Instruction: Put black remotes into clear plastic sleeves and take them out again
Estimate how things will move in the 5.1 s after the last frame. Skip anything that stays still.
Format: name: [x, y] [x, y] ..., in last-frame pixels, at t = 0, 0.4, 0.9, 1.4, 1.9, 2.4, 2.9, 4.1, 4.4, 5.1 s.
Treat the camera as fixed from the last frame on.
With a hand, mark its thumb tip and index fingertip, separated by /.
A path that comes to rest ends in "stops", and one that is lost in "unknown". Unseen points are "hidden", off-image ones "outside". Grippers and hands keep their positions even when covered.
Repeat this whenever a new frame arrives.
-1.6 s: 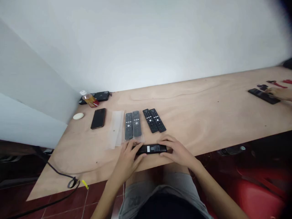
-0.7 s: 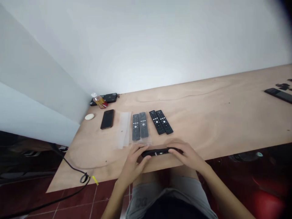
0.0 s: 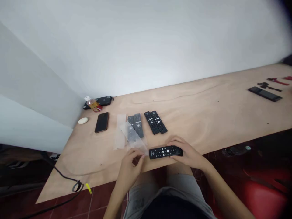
black remote control: [166, 151] [172, 152] [168, 152] [168, 151] [165, 151] [144, 160] [161, 154] [144, 123] stops
black remote control: [151, 123] [151, 123] [151, 123] [151, 123] [151, 123] [151, 123] [151, 123] [152, 129] [170, 150] [152, 151]
clear plastic sleeve: [134, 138] [136, 140] [136, 141] [134, 145] [138, 159] [148, 158] [164, 154] [145, 127] stops
left hand: [143, 155]/[145, 159] [146, 156]/[148, 159] [149, 153]/[150, 155] [149, 158]/[154, 154] [161, 159]/[161, 142] [164, 156]/[165, 138] [167, 160]/[168, 147] [140, 142]/[141, 136] [144, 147]/[145, 139] [148, 155]/[148, 152]
right hand: [171, 156]/[166, 147] [178, 157]/[173, 148] [173, 158]/[169, 149] [173, 155]/[169, 147] [170, 156]/[165, 139] [167, 149]/[165, 137] [180, 157]/[169, 154] [152, 142]/[151, 136] [178, 159]/[171, 149] [164, 149]/[158, 144]

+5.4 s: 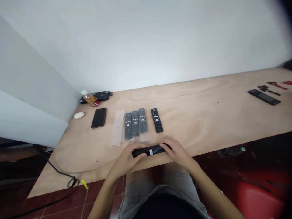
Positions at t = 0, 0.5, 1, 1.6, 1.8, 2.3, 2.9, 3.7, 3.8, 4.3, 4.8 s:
black remote control: [151, 151] [150, 150] [155, 148] [163, 150] [161, 157] [160, 151] [157, 150] [157, 152] [161, 153] [159, 149] [150, 146]
clear plastic sleeve: [118, 128] [118, 128] [118, 128] [121, 136] [123, 139] [125, 140] [128, 158] [161, 151] [165, 152] [161, 156] [152, 151]
left hand: [146, 153]/[147, 147] [135, 154]/[136, 145] [137, 150]/[141, 144] [136, 149]/[137, 146] [144, 148]/[145, 146] [142, 156]/[151, 150] [152, 157]/[153, 139] [155, 158]/[158, 142] [158, 159]/[162, 143] [145, 140]/[148, 135] [143, 140]/[147, 135]
right hand: [161, 144]/[157, 145] [160, 151]/[156, 143] [159, 151]/[155, 146] [167, 155]/[160, 145] [165, 161]/[160, 149] [164, 157]/[158, 148] [168, 142]/[163, 136] [179, 145]/[175, 139] [183, 146]/[177, 139] [169, 163]/[154, 152] [156, 146]/[148, 146]

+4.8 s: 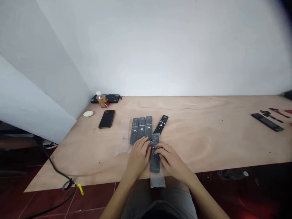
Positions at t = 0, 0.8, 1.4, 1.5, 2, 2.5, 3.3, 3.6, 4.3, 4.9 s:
black remote control: [155, 154] [157, 128] stops
black remote control: [161, 125] [167, 139] [164, 136] [165, 137] [169, 165] [159, 159] [157, 161] [155, 165] [161, 163] [164, 163]
clear plastic sleeve: [156, 160] [157, 131] [157, 134] stops
clear plastic sleeve: [123, 136] [123, 136] [123, 136] [123, 136] [123, 136] [123, 136] [123, 136] [123, 136] [123, 136] [131, 145]
left hand: [149, 147]/[152, 142] [160, 136]/[163, 131] [149, 149]/[150, 139] [149, 149]/[150, 139] [154, 168]/[156, 158] [143, 164]/[146, 163] [146, 159]/[149, 155] [145, 170]/[147, 159] [137, 159]/[140, 151] [143, 159]/[144, 157]
right hand: [161, 155]/[154, 154] [171, 151]/[167, 148] [162, 151]/[158, 141] [164, 151]/[160, 142] [179, 171]/[171, 165] [170, 163]/[166, 157] [170, 157]/[164, 155] [168, 162]/[163, 159] [166, 168]/[161, 159] [171, 160]/[165, 159]

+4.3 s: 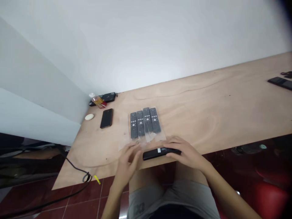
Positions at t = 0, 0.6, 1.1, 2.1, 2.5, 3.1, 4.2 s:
black remote control: [161, 152] [164, 151] [164, 148] [157, 146] [142, 159] [154, 152] [151, 153]
clear plastic sleeve: [124, 131] [130, 140] [130, 144] [133, 154] [144, 157] [159, 151] [156, 152]
left hand: [139, 151]/[140, 143] [143, 151]/[144, 148] [145, 157]/[151, 150] [152, 154]/[152, 140] [161, 152]/[163, 138] [160, 155]/[160, 142] [157, 157]/[157, 146]
right hand: [167, 155]/[161, 148] [171, 147]/[166, 147] [170, 142]/[166, 145] [171, 142]/[166, 136] [162, 147]/[158, 137] [179, 142]/[176, 132] [181, 142]/[179, 137]

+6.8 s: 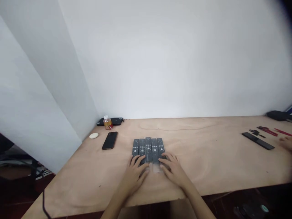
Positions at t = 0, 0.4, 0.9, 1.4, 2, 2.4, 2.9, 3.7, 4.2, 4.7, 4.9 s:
black remote control: [136, 150] [136, 150] [136, 150] [136, 150] [137, 150] [137, 150] [137, 150] [143, 174] [142, 179] [144, 176] [146, 177]
clear plastic sleeve: [135, 153] [135, 153] [135, 153] [135, 153] [137, 152] [137, 153] [137, 154] [148, 178] [150, 179] [153, 176] [155, 178]
left hand: [146, 171]/[150, 166] [146, 169]/[149, 164] [147, 170]/[150, 164] [141, 163]/[143, 154] [134, 163]/[139, 153] [135, 164]/[139, 153] [135, 163]/[138, 151] [147, 184]/[152, 172] [148, 183]/[152, 171] [147, 180]/[151, 169] [148, 181]/[153, 170]
right hand: [162, 166]/[158, 160] [163, 165]/[158, 159] [161, 167]/[156, 160] [158, 173]/[155, 162] [159, 172]/[155, 162] [159, 173]/[156, 162] [159, 171]/[156, 162] [159, 181]/[157, 183] [165, 174]/[165, 175] [165, 171]/[159, 173] [161, 173]/[157, 176]

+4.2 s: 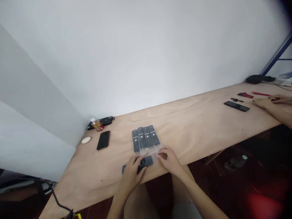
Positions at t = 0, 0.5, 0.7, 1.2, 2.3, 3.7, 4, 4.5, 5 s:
black remote control: [138, 165] [139, 162] [140, 162] [145, 165] [138, 173] [127, 145] stops
black remote in clear sleeve: [136, 140] [136, 140] [136, 140] [136, 140] [136, 140] [137, 147] [142, 161] [150, 168] [144, 168]
clear plastic sleeve: [142, 163] [143, 160] [144, 161] [149, 163] [118, 158] [121, 150] stops
left hand: [144, 166]/[145, 156] [142, 164]/[144, 155] [143, 165]/[145, 155] [141, 170]/[142, 160] [117, 161]/[121, 158] [122, 160]/[123, 152] [121, 160]/[122, 151] [147, 175]/[149, 165] [140, 173]/[142, 162]
right hand: [158, 155]/[158, 156] [156, 152]/[152, 156] [151, 156]/[149, 159] [158, 161]/[158, 159] [150, 173]/[140, 169] [139, 152]/[138, 152] [147, 175]/[144, 167] [157, 166]/[152, 160] [158, 159]/[158, 161]

